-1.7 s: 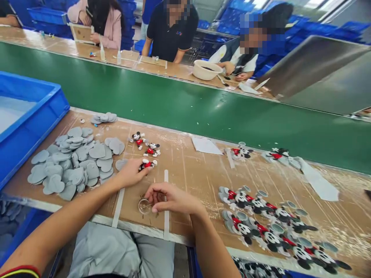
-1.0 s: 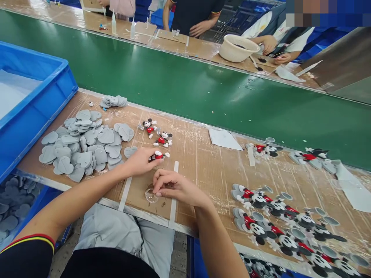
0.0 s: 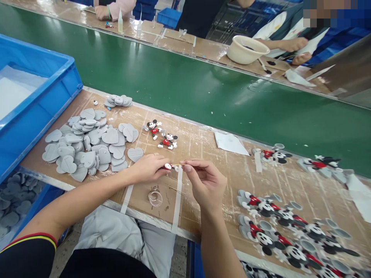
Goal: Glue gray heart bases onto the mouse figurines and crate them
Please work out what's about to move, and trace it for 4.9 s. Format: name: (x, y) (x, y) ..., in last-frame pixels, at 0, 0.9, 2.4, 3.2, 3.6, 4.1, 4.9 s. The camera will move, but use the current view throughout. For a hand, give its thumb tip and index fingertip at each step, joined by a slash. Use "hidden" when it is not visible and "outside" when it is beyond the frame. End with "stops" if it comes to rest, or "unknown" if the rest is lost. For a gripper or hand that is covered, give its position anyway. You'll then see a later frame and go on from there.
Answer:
thin wooden glue stick: (179, 164) (175, 167) (161, 193) (177, 165) stops
right hand: (186, 165)/(186, 164) (179, 169)/(178, 167) (165, 192)/(166, 195) (184, 167)/(184, 167) stops

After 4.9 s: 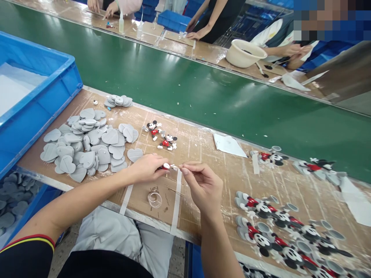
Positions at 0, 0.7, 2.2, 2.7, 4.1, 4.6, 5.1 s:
thin wooden glue stick: (177, 167) (177, 167) (181, 168) (162, 191) (159, 193) (176, 181) (183, 166)
right hand: (183, 169)/(183, 169) (183, 169)/(183, 169) (187, 173)/(187, 173) (160, 195)/(163, 201) (160, 195)/(163, 201) (185, 180)/(187, 182) (190, 168)/(190, 168)

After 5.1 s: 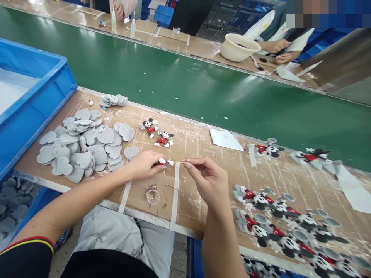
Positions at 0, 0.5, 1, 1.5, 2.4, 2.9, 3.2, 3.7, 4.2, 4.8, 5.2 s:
mouse figurine with red shorts: (160, 162) (160, 162) (160, 162) (160, 162) (161, 159) (179, 163) (188, 155) (181, 156) stops
gray heart base: (132, 153) (132, 153) (132, 153) (132, 153) (132, 153) (132, 153) (133, 152) (136, 151) (132, 150) (141, 157) (147, 162)
thin wooden glue stick: (179, 162) (178, 162) (177, 162) (177, 161) (168, 176) (153, 195) stops
left hand: (165, 168)/(165, 164) (165, 167)/(165, 165) (165, 167)/(164, 164) (165, 167)/(164, 165) (168, 164)/(163, 166) (172, 172)/(175, 171) (131, 159)/(137, 150) (137, 144)/(146, 135) (129, 156)/(134, 145) (139, 159)/(145, 152) (144, 170)/(154, 164)
right hand: (186, 164)/(186, 164) (182, 165)/(182, 166) (182, 165)/(182, 168) (184, 162)/(184, 165) (170, 179)/(170, 175) (175, 168)/(176, 158) (184, 156)/(186, 149) (180, 156)/(179, 150) stops

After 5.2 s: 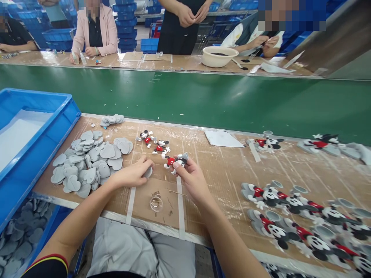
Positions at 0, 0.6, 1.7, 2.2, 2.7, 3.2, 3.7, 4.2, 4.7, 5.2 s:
mouse figurine with red shorts: (176, 163) (172, 163) (172, 166) (172, 165) (172, 165) (173, 166) (171, 170) (167, 162) (168, 165) (165, 158)
gray heart base: (147, 171) (158, 163) (160, 166) (159, 167) (159, 166) (160, 167) (162, 178) (160, 171) (161, 174) (160, 169)
left hand: (145, 179)/(154, 172) (165, 167)/(164, 156) (166, 169)/(171, 159) (165, 170)/(170, 160) (166, 169)/(167, 160) (166, 174)/(166, 161) (164, 181)/(161, 171) (152, 165)/(155, 166) (151, 168)/(154, 170) (162, 169)/(155, 168)
right hand: (173, 162)/(173, 158) (172, 163)/(171, 162) (166, 170)/(166, 161) (166, 170)/(167, 161) (165, 169)/(167, 159) (166, 169)/(168, 155) (168, 169)/(167, 157) (167, 172)/(163, 165) (165, 171)/(170, 177) (168, 167)/(168, 169)

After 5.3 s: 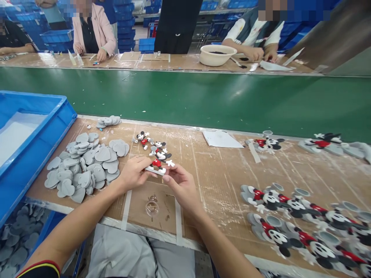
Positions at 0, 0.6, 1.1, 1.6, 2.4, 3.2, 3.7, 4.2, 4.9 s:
mouse figurine with red shorts: (160, 161) (160, 162) (160, 162) (160, 163) (161, 165) (160, 163) (165, 171) (185, 165) (241, 160)
gray heart base: (155, 171) (157, 174) (157, 174) (157, 175) (158, 177) (155, 174) (159, 180) (178, 169) (235, 167)
left hand: (157, 171)/(150, 172) (158, 173)/(150, 174) (160, 175)/(151, 176) (161, 177)/(152, 177) (162, 178)/(151, 179) (157, 173)/(151, 170) (159, 180)/(153, 174) (130, 146)/(126, 138) (119, 150)/(113, 142)
right hand: (162, 173)/(163, 172) (163, 177)/(161, 171) (163, 177)/(160, 169) (164, 178)/(160, 175) (165, 180)/(161, 176) (162, 175)/(177, 151) (168, 164)/(164, 164) (186, 160)/(185, 155) (227, 146)/(233, 141)

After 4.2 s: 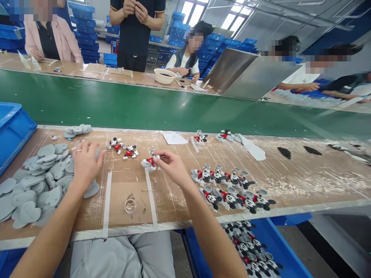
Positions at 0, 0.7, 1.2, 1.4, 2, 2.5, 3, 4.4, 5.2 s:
mouse figurine with red shorts: (152, 161) (187, 152) (194, 157) stops
mouse figurine with red shorts: (130, 152) (130, 152) (131, 153) (136, 154) (126, 168) (126, 169) (127, 170) (131, 176) (130, 176)
gray heart base: (147, 165) (185, 158) stops
thin wooden glue stick: (130, 204) (130, 204) (130, 204) (130, 204) (130, 204) (130, 204) (129, 205) (138, 170) (136, 172)
left hand: (105, 153)/(100, 146) (93, 159)/(85, 152) (98, 158)/(92, 145) (115, 164)/(116, 151) (130, 171)/(131, 168) (130, 171)/(129, 172) (131, 172)/(128, 173) (136, 178)/(138, 175) (136, 178)/(135, 179)
right hand: (153, 158)/(152, 154) (178, 144)/(181, 140) (132, 157)/(133, 149) (136, 155)/(138, 152) (139, 172)/(138, 171) (137, 205)/(136, 206) (130, 205)/(131, 207) (142, 166)/(141, 168) (137, 170)/(137, 171)

